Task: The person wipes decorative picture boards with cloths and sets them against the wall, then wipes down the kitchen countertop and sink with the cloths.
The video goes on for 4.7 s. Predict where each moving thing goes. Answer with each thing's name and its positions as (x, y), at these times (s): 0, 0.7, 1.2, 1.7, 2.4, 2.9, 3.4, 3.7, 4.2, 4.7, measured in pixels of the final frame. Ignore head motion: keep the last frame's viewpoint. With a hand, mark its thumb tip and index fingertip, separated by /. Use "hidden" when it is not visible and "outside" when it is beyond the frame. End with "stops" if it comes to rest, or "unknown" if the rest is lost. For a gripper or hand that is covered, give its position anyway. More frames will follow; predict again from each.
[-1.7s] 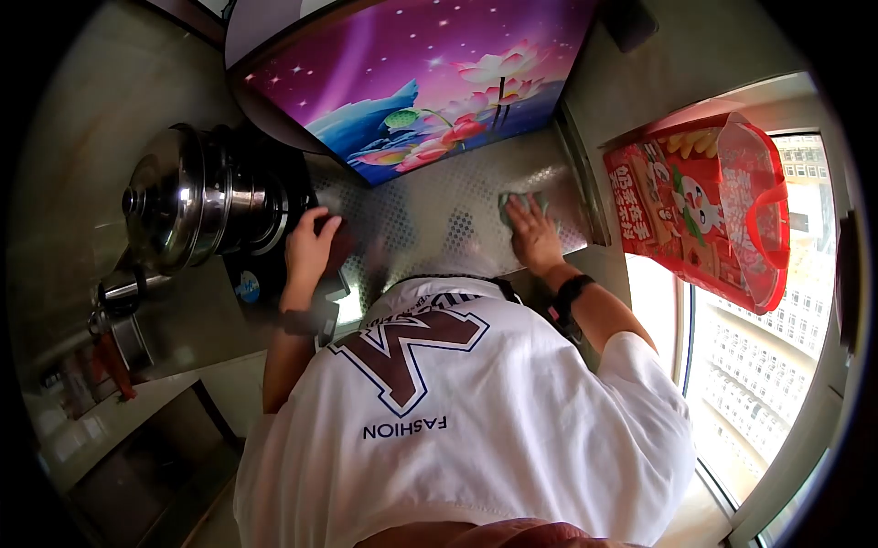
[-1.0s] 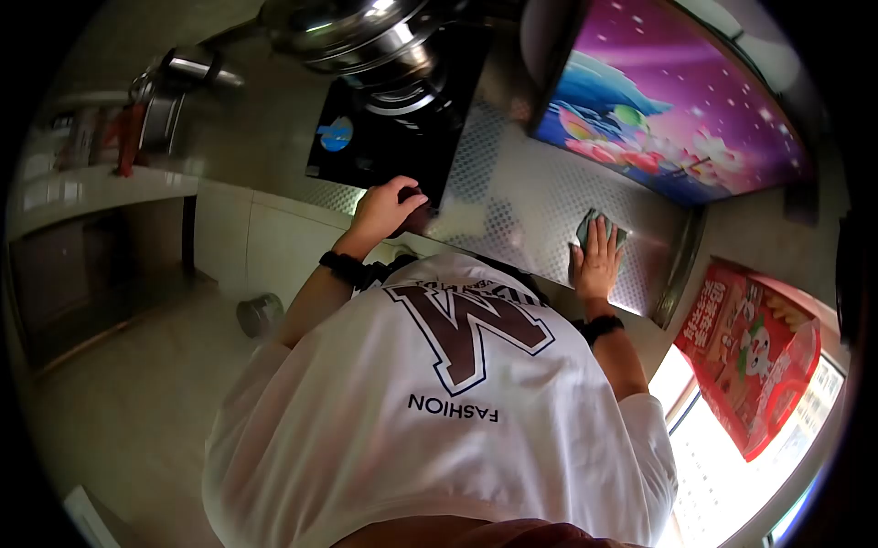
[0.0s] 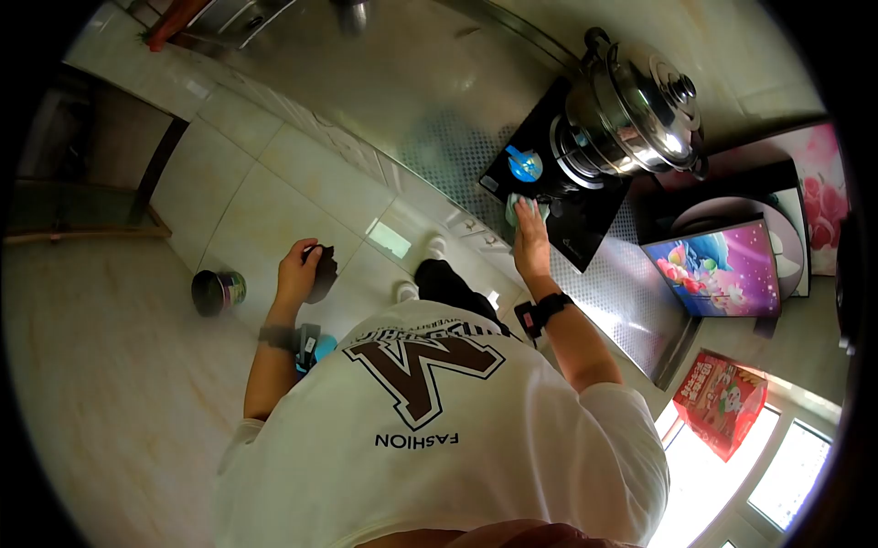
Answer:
green cloth: (523, 210) (481, 13) (424, 29) (387, 20) outside outside outside outside outside outside
dark brown cloth: (321, 271) (318, 33) outside outside outside outside outside outside outside outside
left hand: (318, 250)/(315, 241) (317, 26)/(319, 29) outside outside outside outside outside outside outside outside
right hand: (521, 229)/(517, 204) (464, 17)/(482, 6) (400, 37)/(422, 24) (375, 25)/(386, 16) outside outside outside outside outside outside

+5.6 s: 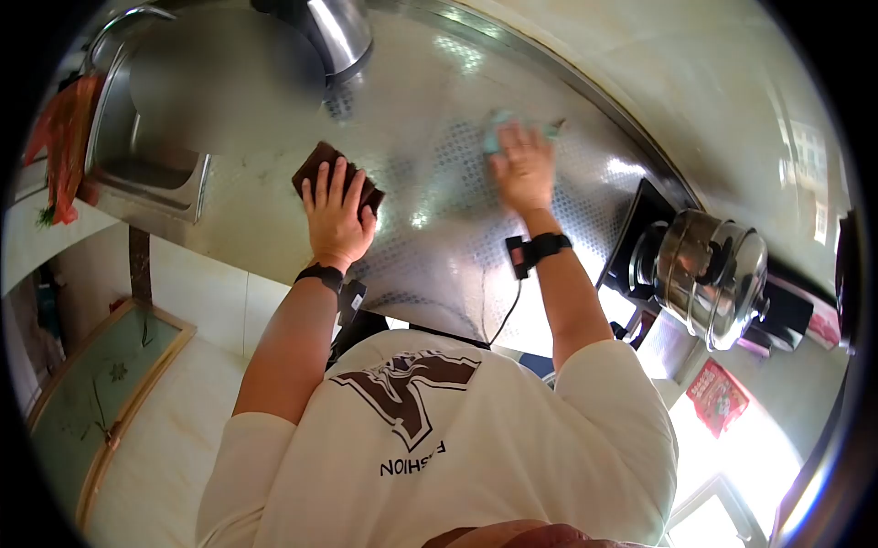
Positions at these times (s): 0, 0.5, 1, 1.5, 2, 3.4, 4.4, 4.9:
green cloth: (517, 134) (465, 165) (592, 183) (437, 250) (416, 252) (468, 228) (619, 270) (584, 230)
dark brown cloth: (338, 181) (354, 184) (343, 185) (419, 282) (185, 260) (293, 192) (398, 213) (398, 213)
steel electric kettle with black handle: (325, 34) (325, 34) (325, 34) (325, 34) (325, 34) (325, 34) (571, 107) (620, 159)
left hand: (364, 208)/(361, 173) (400, 215)/(401, 179) (377, 222)/(375, 188) (414, 375)/(419, 347) (183, 285)/(154, 283) (303, 257)/(277, 216) (702, 263)/(687, 258) (682, 298)/(687, 269)
right hand: (493, 157)/(500, 126) (435, 192)/(432, 158) (571, 178)/(594, 163) (414, 265)/(426, 233) (394, 266)/(407, 235) (441, 246)/(457, 210) (587, 267)/(600, 237) (557, 255)/(583, 221)

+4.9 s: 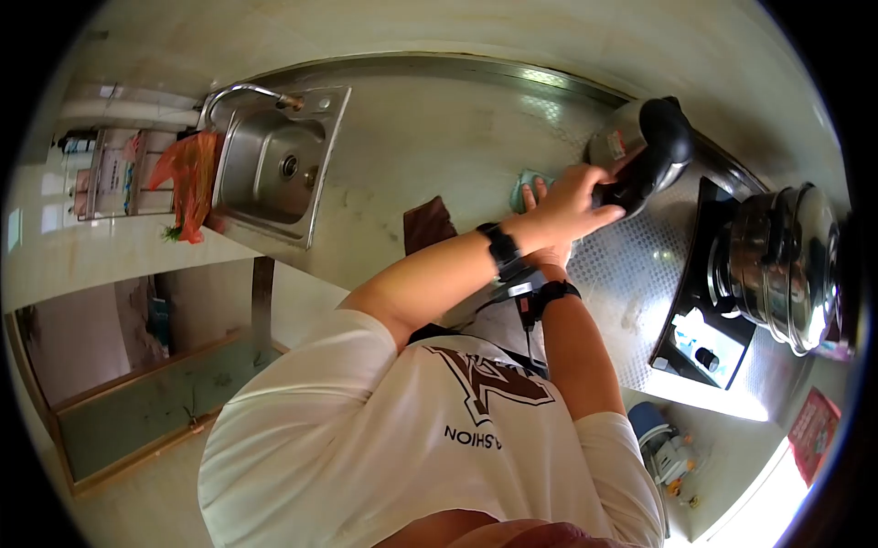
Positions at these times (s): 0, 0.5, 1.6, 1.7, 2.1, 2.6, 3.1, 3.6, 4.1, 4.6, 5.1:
green cloth: (532, 193) (413, 182) (387, 153) (400, 151) (397, 154) (394, 158) (353, 192) (378, 261) (360, 317) (270, 388) (241, 426)
dark brown cloth: (428, 226) (331, 199) (349, 92) (338, 82) (468, 119) (352, 90) (308, 137) (285, 262) (283, 282) (258, 331) (184, 334)
left hand: (615, 213)/(608, 184) (298, 209)/(293, 180) (320, 82)/(315, 69) (319, 70)/(306, 64) (411, 108)/(419, 83) (330, 81)/(323, 66) (276, 140)/(271, 123) (269, 278)/(266, 261) (268, 310)/(263, 295) (218, 358)/(223, 349) (157, 357)/(162, 351)
right hand: (516, 219)/(527, 185) (396, 201)/(405, 175) (371, 164)/(387, 145) (383, 163)/(400, 144) unknown

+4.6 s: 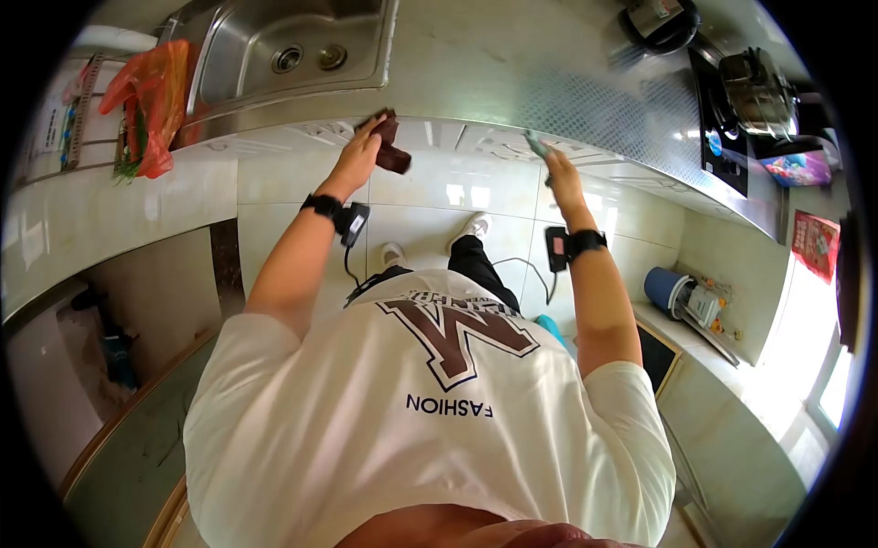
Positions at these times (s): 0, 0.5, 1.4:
green cloth: (538, 147) (433, 297) (282, 11)
dark brown cloth: (386, 142) (157, 271) (177, 69)
left hand: (376, 136)/(385, 120) (140, 276)/(150, 258) (184, 66)/(173, 63)
right hand: (543, 156)/(540, 148) (454, 293)/(438, 279) (266, 23)/(276, 7)

